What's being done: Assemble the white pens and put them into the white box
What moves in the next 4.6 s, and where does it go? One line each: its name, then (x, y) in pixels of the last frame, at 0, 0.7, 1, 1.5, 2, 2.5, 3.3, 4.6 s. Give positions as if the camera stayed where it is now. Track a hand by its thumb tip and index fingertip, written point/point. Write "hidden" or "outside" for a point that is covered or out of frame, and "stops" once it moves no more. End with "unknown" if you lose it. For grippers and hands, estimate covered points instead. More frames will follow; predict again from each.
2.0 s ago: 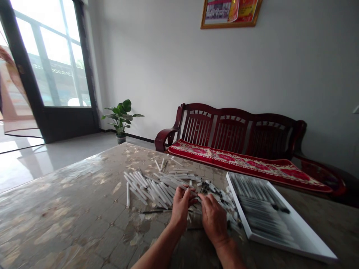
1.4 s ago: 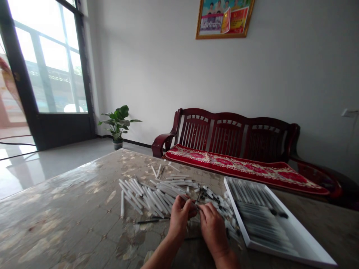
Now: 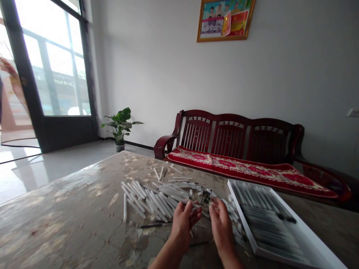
right hand: (213, 207)/(210, 197) (222, 218)/(212, 216) (220, 219)/(213, 217) (217, 216)/(214, 215) (215, 211)/(210, 205) (210, 210)/(206, 210) (200, 206)/(200, 199) (207, 205)/(202, 197)

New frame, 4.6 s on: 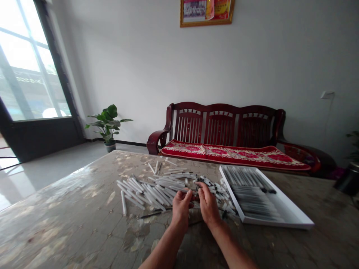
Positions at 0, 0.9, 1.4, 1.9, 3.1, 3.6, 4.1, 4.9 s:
white pen barrel: (190, 194) (190, 192) (193, 192) (189, 181) (198, 189) (200, 190) (218, 187) (256, 189)
translucent pen cap: hidden hidden hidden (216, 198) (208, 183) (209, 187) hidden hidden
left hand: (193, 189)/(189, 192) (194, 189)/(190, 193) (194, 189)/(192, 192) (190, 189)/(193, 190) (192, 193)/(195, 191) (190, 194)/(194, 192) (189, 194)/(190, 183) (181, 190)/(183, 184)
right hand: (201, 189)/(196, 184) (198, 191)/(196, 184) (202, 184)/(195, 185) (220, 206)/(215, 204) (206, 180)/(208, 181) (206, 182)/(206, 181) (220, 189)/(215, 189) (260, 191)/(253, 189)

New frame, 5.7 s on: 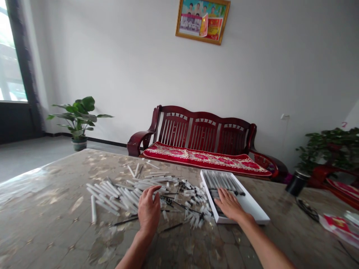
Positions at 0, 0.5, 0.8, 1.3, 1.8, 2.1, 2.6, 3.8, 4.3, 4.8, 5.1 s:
white pen barrel: hidden hidden hidden hidden (154, 190) (166, 193) (159, 193) stops
thin pen refill: hidden hidden hidden hidden hidden hidden (173, 197) (179, 189) (172, 192) hidden hidden
left hand: (156, 193)/(160, 187) (157, 192)/(161, 188) (150, 192)/(153, 185) (145, 189)/(148, 186) (154, 189)/(157, 188) (166, 188)/(167, 192) (161, 186)/(160, 191) (158, 189)/(158, 190) (162, 190)/(162, 192) (157, 189)/(158, 191) (159, 189)/(159, 192)
right hand: (216, 200)/(218, 189) (215, 196)/(220, 188) (217, 201)/(221, 192) (170, 192)/(168, 191) (173, 191)/(173, 190) (176, 193)/(172, 192) (178, 195)/(175, 199) (188, 187)/(190, 186) (176, 196)/(173, 188) (173, 203)/(169, 203) (174, 201)/(170, 204)

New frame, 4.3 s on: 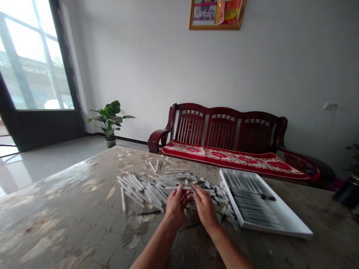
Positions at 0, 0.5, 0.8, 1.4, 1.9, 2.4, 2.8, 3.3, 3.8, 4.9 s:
white pen barrel: (179, 188) (177, 187) (178, 188) (179, 188) (184, 190) (186, 192) (186, 192) (187, 192) (188, 191) (191, 193)
small black pen tip: hidden hidden (190, 198) (193, 191) (196, 190) (195, 193) hidden hidden hidden hidden
left hand: (181, 187)/(181, 189) (176, 186)/(177, 188) (178, 186)/(178, 188) (180, 186)/(179, 189) (184, 186)/(183, 190) (187, 185)/(184, 190) (186, 185)/(183, 190) (189, 187)/(185, 192) (189, 187)/(187, 192) (192, 189)/(189, 196)
right hand: (195, 193)/(192, 186) (193, 201)/(189, 200) (193, 199)/(189, 201) (196, 194)/(190, 192) (198, 194)/(195, 185) (199, 196)/(192, 183) (199, 194)/(194, 184) (199, 194)/(196, 184) (197, 193)/(195, 192) (201, 190)/(198, 200)

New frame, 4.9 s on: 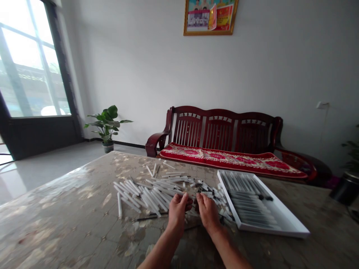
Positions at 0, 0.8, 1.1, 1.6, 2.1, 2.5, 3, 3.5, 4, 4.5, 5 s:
white pen barrel: (188, 197) (191, 197) (191, 195) (181, 193) (181, 193) (184, 194) (188, 195) stops
translucent pen cap: hidden hidden hidden (203, 203) (206, 190) (202, 192) (201, 193) (203, 191) hidden hidden hidden
left hand: (189, 192)/(186, 199) (192, 192)/(189, 198) (188, 197)/(186, 189) (184, 188)/(182, 194) (182, 188)/(180, 193) (184, 190)/(182, 192) (186, 190)/(183, 193) (185, 190)/(182, 192) (185, 190)/(181, 192) (183, 189)/(180, 192) (187, 190)/(183, 193)
right hand: (198, 193)/(195, 203) (200, 189)/(199, 206) (201, 188)/(201, 206) (210, 208)/(202, 208) (204, 193)/(202, 188) (200, 190)/(205, 189) (199, 192)/(204, 191) (203, 191)/(203, 190) (204, 190)/(206, 189) (202, 199)/(195, 190) (201, 197)/(192, 193)

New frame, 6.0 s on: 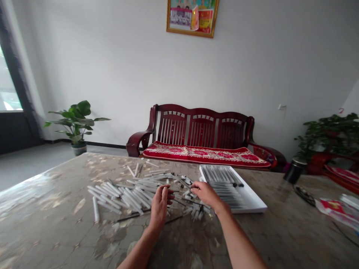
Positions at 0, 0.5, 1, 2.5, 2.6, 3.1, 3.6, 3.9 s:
white pen barrel: hidden hidden hidden (161, 191) (166, 193) (155, 190) (154, 188) (152, 187)
thin pen refill: hidden hidden hidden hidden hidden hidden (175, 198) (174, 190)
left hand: (168, 186)/(170, 187) (170, 187)/(171, 189) (148, 184)/(152, 185) (162, 186)/(163, 188) (166, 187)/(167, 191) (154, 184)/(157, 187) (156, 183)/(156, 186) (150, 182)/(150, 186)

